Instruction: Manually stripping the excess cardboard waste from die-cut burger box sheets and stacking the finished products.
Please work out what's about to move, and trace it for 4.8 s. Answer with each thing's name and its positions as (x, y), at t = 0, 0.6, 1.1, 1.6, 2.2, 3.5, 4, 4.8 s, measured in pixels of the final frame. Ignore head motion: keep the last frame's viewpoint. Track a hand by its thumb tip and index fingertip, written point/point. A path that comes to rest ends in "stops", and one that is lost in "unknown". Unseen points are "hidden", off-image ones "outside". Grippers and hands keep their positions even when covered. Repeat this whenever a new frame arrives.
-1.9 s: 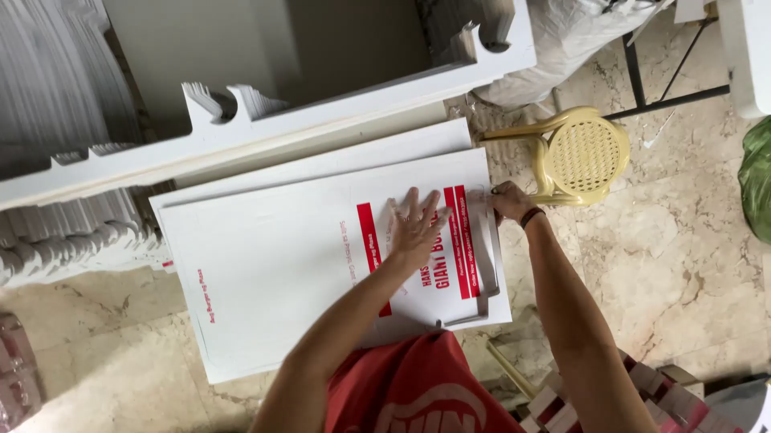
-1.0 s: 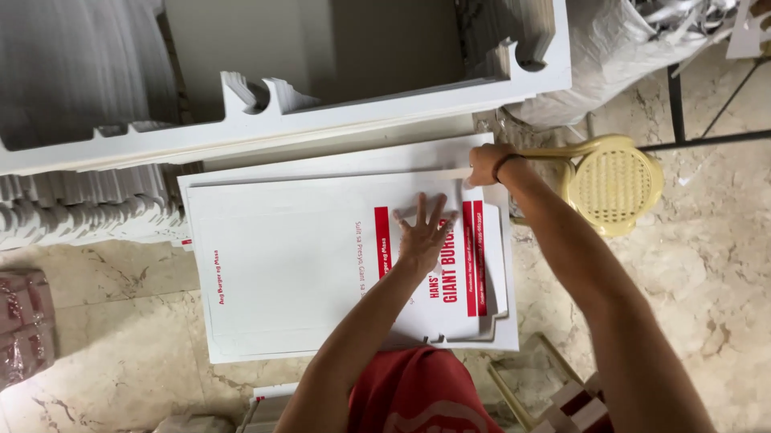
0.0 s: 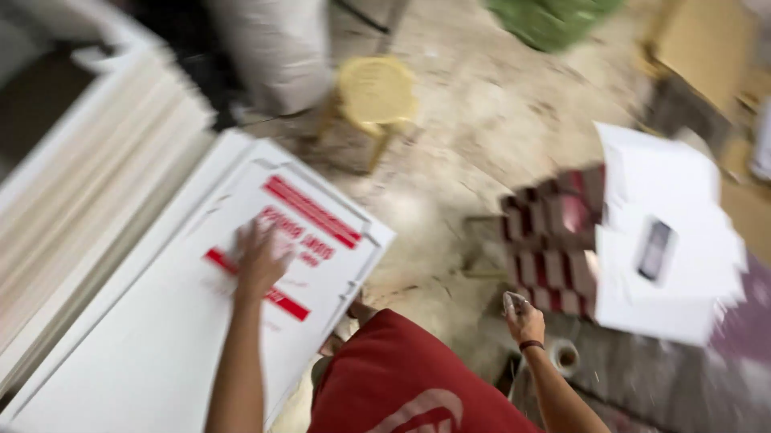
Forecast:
bunch of printed die-cut burger box sheets: (199, 307) (236, 303) (232, 304) (263, 285) (236, 315) (249, 313) (244, 315) (244, 298)
left hand: (293, 251)/(277, 223) (331, 337)/(310, 301) (274, 381)/(246, 380) outside outside/(196, 423) (283, 352)/(272, 318) (303, 341)/(300, 291) (294, 341)/(322, 296)
right hand: (506, 297)/(508, 296) (641, 266)/(655, 263) (386, 318)/(386, 313) (327, 324)/(341, 329) (315, 345)/(323, 342) (327, 329)/(335, 326) (316, 333)/(329, 363) (317, 322)/(332, 347)

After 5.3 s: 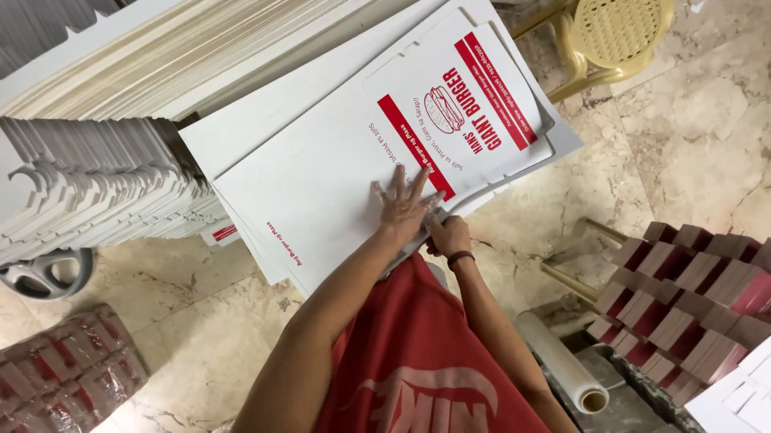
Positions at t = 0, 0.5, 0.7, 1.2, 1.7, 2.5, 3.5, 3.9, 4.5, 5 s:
bunch of printed die-cut burger box sheets: (385, 162) (385, 158) (386, 168) (394, 167) (392, 163) (395, 163) (448, 255) (452, 320) (407, 216) (380, 179)
left hand: (407, 215)/(444, 192) (411, 220)/(434, 196) (364, 252)/(369, 216) (314, 289)/(324, 240) (314, 276)/(327, 235) (293, 245)/(312, 194) (339, 309)/(351, 304) (370, 256)/(387, 250) (355, 285)/(360, 268) (377, 277)/(358, 259)
right hand: (429, 218)/(426, 239) (433, 228)/(435, 245) (440, 244)/(439, 244) (339, 302)/(342, 300) (338, 298)/(340, 304) (304, 323)/(314, 298) (515, 363)/(517, 347) outside (509, 163)/(514, 148) (438, 131)/(453, 91)

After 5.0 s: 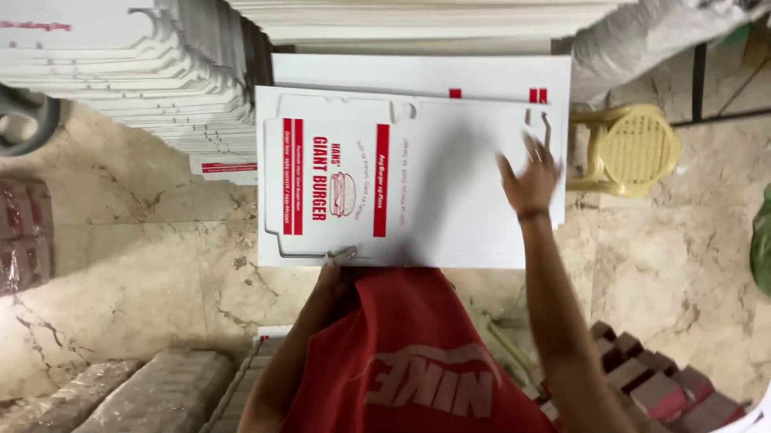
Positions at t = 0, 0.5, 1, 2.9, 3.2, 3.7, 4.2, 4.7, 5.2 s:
bunch of printed die-cut burger box sheets: (407, 180) (403, 180) (403, 164) (378, 162) (384, 156) (394, 149) (395, 157) (401, 156) (400, 147)
left hand: (366, 266)/(354, 243) (350, 240)/(355, 240) (399, 253)/(391, 259) (505, 221)/(509, 184) (492, 230)/(511, 185) (493, 210)/(521, 177) (416, 210)/(429, 173) (383, 218)/(410, 178) (378, 208)/(410, 169)
right hand: (494, 160)/(523, 133) (528, 223)/(539, 238) (540, 224)/(530, 218) (526, 238)/(511, 234) (526, 224)/(503, 231) (520, 229)/(517, 246) (498, 230)/(472, 239) (403, 222)/(397, 233) (388, 216)/(387, 242)

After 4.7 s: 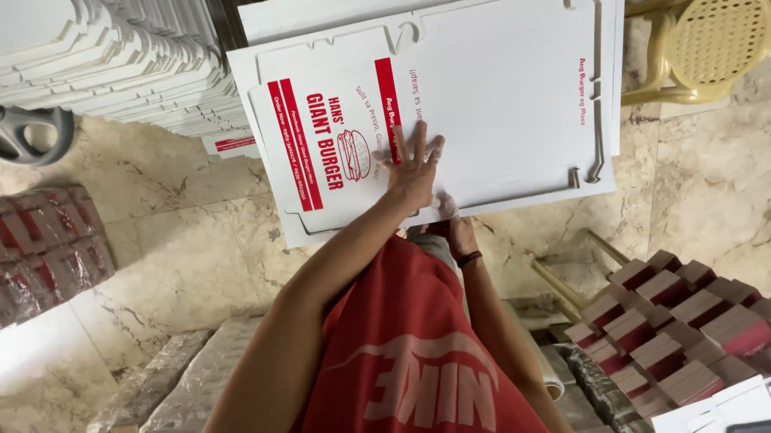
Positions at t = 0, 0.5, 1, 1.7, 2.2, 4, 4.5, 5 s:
bunch of printed die-cut burger box sheets: (428, 118) (425, 107) (424, 102) (421, 125) (410, 130) (437, 123) stops
white cardboard waste frame: hidden hidden hidden hidden hidden (454, 134) (443, 85) outside
left hand: (416, 194)/(441, 144) (409, 183)/(439, 133) (411, 180)/(437, 133) (261, 175)/(275, 178) (275, 197)/(291, 189) (143, 183)/(139, 165) unknown
right hand: (438, 198)/(433, 208) (421, 195)/(423, 222) (450, 213)/(443, 208) (448, 203)/(432, 213) (446, 206)/(429, 222) (753, 6)/(769, 45) outside unknown

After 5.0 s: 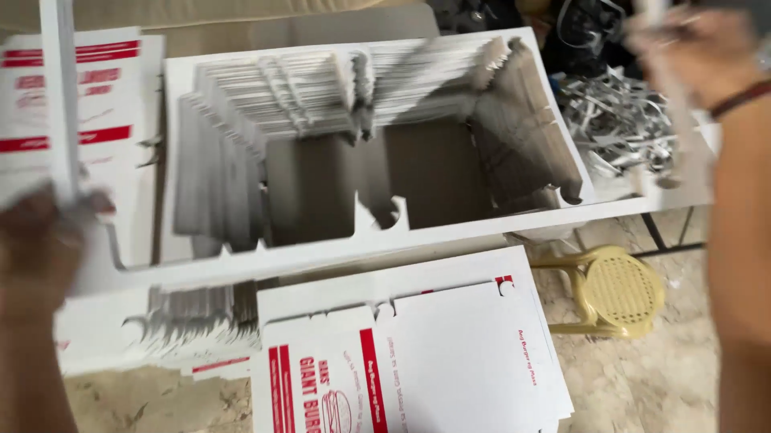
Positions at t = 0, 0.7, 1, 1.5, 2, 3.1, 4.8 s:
bunch of printed die-cut burger box sheets: (410, 373) (410, 373) (410, 373) (410, 373) (410, 373) (396, 408) outside
white cardboard waste frame: (361, 138) (361, 161) (362, 162) (360, 161) (367, 157) (343, 132) (343, 132)
right hand: (628, 40)/(645, 37) (545, 160)/(557, 133) (514, 225)/(540, 227) (507, 221)/(534, 218) (528, 251)/(550, 202) (524, 392)/(534, 413) unknown

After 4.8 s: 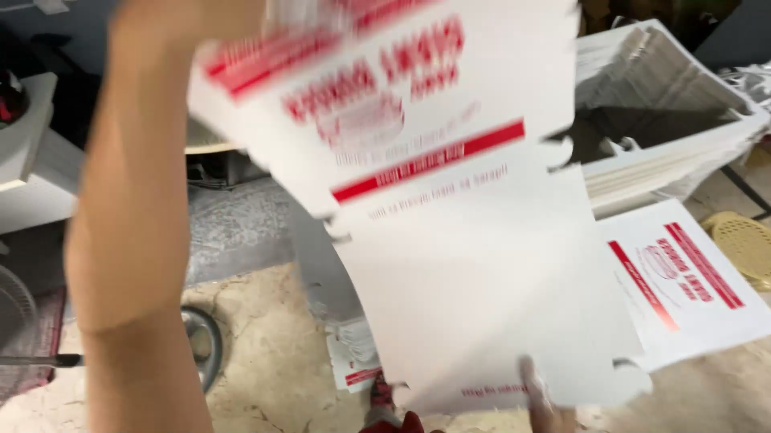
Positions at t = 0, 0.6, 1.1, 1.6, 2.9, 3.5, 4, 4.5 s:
bunch of printed die-cut burger box sheets: (446, 198) (360, 189) (358, 179) (383, 213) stops
left hand: (350, 166)/(347, 129) (307, 212)/(290, 194) (288, 217)/(284, 197) (385, 356)/(380, 348) (552, 345)/(521, 337) (535, 345)/(517, 349) (542, 359)/(505, 348) (636, 360)/(604, 336)

